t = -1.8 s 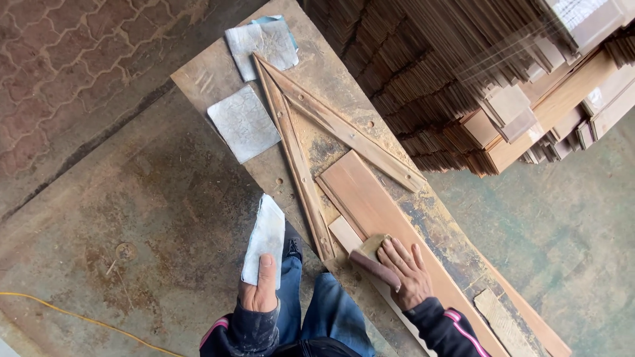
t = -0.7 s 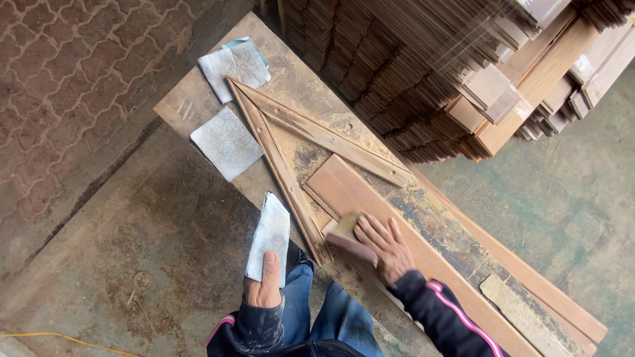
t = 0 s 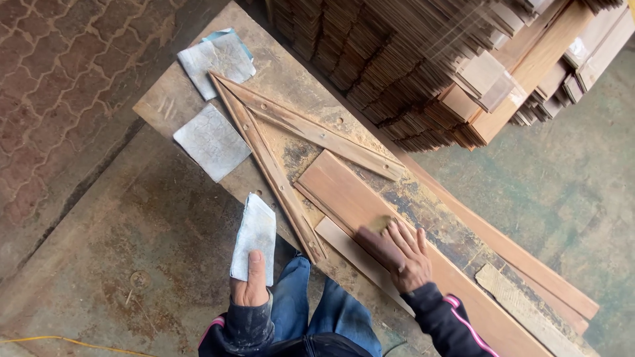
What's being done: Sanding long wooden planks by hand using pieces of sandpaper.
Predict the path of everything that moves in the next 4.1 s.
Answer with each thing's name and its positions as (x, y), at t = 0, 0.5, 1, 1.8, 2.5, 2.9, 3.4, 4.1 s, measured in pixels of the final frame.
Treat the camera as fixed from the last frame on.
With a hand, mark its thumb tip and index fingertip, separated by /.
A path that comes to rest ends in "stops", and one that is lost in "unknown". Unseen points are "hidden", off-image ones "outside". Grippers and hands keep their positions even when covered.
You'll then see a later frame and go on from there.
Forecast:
folded pale blue sandpaper: (255, 238) (291, 230) (362, 261) (326, 166) (343, 132) (317, 135) (399, 230) (471, 300)
curled maroon sandpaper: (380, 244) (415, 266) (372, 242) (361, 220) (452, 270) (350, 172) outside outside
left hand: (255, 255)/(258, 237) (290, 245)/(287, 225) (364, 280)/(357, 253) (327, 175)/(324, 153) (340, 142)/(342, 125) (316, 148)/(313, 139) (390, 249)/(412, 227) (463, 322)/(488, 296)
right hand: (388, 254)/(383, 228) (425, 290)/(426, 259) (375, 264)/(387, 240) (364, 244)/(378, 222) (441, 275)/(467, 283) (350, 203)/(365, 178) (496, 353)/outside outside

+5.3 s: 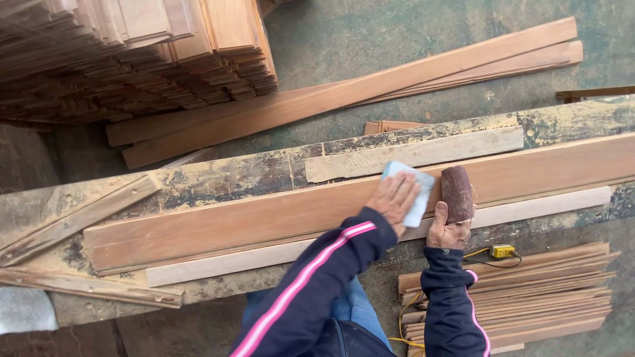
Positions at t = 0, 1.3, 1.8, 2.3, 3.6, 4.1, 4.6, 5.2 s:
folded pale blue sandpaper: (408, 192) (431, 197) (245, 214) (245, 214) (245, 212) (245, 211) (243, 210) (403, 201)
curled maroon sandpaper: (457, 194) (493, 180) (384, 215) (444, 197) (289, 213) (309, 220) (337, 203) (528, 168)
left hand: (407, 218)/(414, 183) (423, 219)/(442, 191) (253, 240)/(254, 204) (250, 239)/(255, 204) (250, 241)/(256, 203) (249, 238)/(255, 201) (250, 235)/(255, 200) (391, 225)/(414, 193)
right hand: (440, 201)/(452, 192) (479, 188)/(478, 190) (382, 224)/(387, 206) (431, 203)/(441, 191) (322, 224)/(306, 199) (330, 238)/(317, 211) (349, 225)/(347, 194) (511, 175)/(524, 177)

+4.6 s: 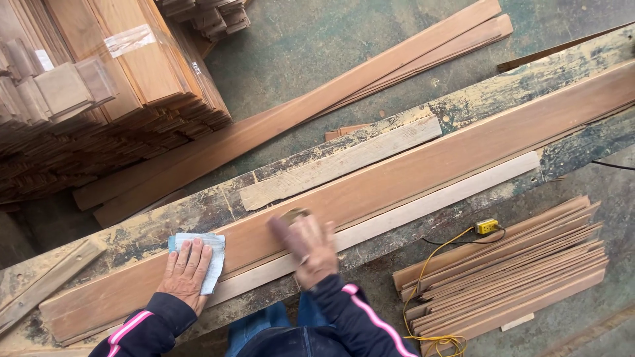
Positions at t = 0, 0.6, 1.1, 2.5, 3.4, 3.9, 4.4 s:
folded pale blue sandpaper: (198, 260) (351, 217) (393, 201) (88, 319) (82, 315) (83, 312) (83, 308)
curled maroon sandpaper: (290, 233) (463, 160) (466, 161) (351, 229) (152, 303) (195, 283) (232, 273)
left hand: (211, 282)/(207, 248) (345, 243)/(358, 208) (388, 223)/(396, 191) (129, 321)/(84, 308) (127, 322)/(75, 306) (129, 317)/(76, 305) (128, 313)/(75, 301)
right hand: (306, 251)/(296, 223) (449, 170)/(463, 169) (450, 170)/(462, 167) (337, 242)/(352, 231) (194, 308)/(179, 292) (219, 304)/(195, 276) (234, 286)/(237, 262)

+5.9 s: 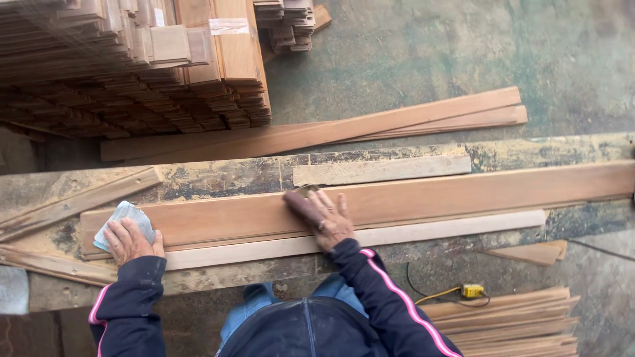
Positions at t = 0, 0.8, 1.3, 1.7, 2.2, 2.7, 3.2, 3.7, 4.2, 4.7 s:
folded pale blue sandpaper: (124, 228) (265, 221) (481, 231) (381, 239) (330, 243) (330, 244) (327, 245) (399, 222) (452, 234) (491, 281)
curled maroon sandpaper: (305, 206) (329, 226) (535, 223) (438, 232) (499, 223) (472, 229) (406, 247) (544, 203) (586, 180) (571, 242)
left hand: (163, 234)/(126, 218) (290, 221)/(263, 209) (491, 234)/(474, 220) (394, 243)/(378, 232) (352, 244)/(323, 233) (361, 246)/(321, 233) (352, 242)/(319, 235) (418, 225)/(396, 211) (468, 239)/(441, 236) (502, 290)/(486, 277)
right hand: (313, 223)/(303, 202) (354, 226)/(329, 215) (543, 221)/(525, 214) (467, 227)/(433, 233) (509, 220)/(488, 221) (487, 222)/(459, 226) (429, 242)/(406, 242) (555, 208)/(537, 198) (591, 187)/(587, 173) (580, 250)/(578, 248)

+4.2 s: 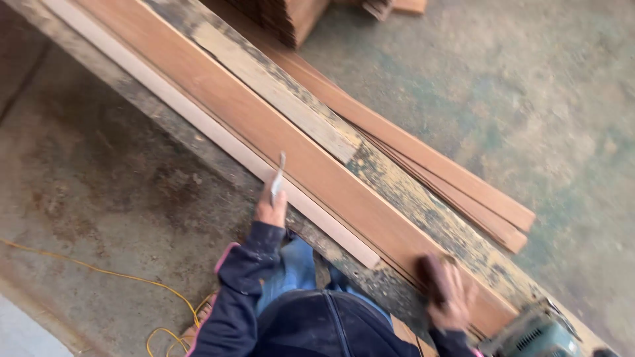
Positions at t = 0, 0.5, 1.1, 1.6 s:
folded pale blue sandpaper: (278, 178) (248, 220) (71, 205) outside
curled maroon sandpaper: (435, 278) (315, 240) (80, 180) outside
left hand: (282, 192)/(272, 174) (242, 229)/(252, 219) (64, 226)/(76, 195) outside
right hand: (436, 291)/(438, 267) (317, 258)/(313, 248) (84, 201)/(72, 191) (60, 28)/outside

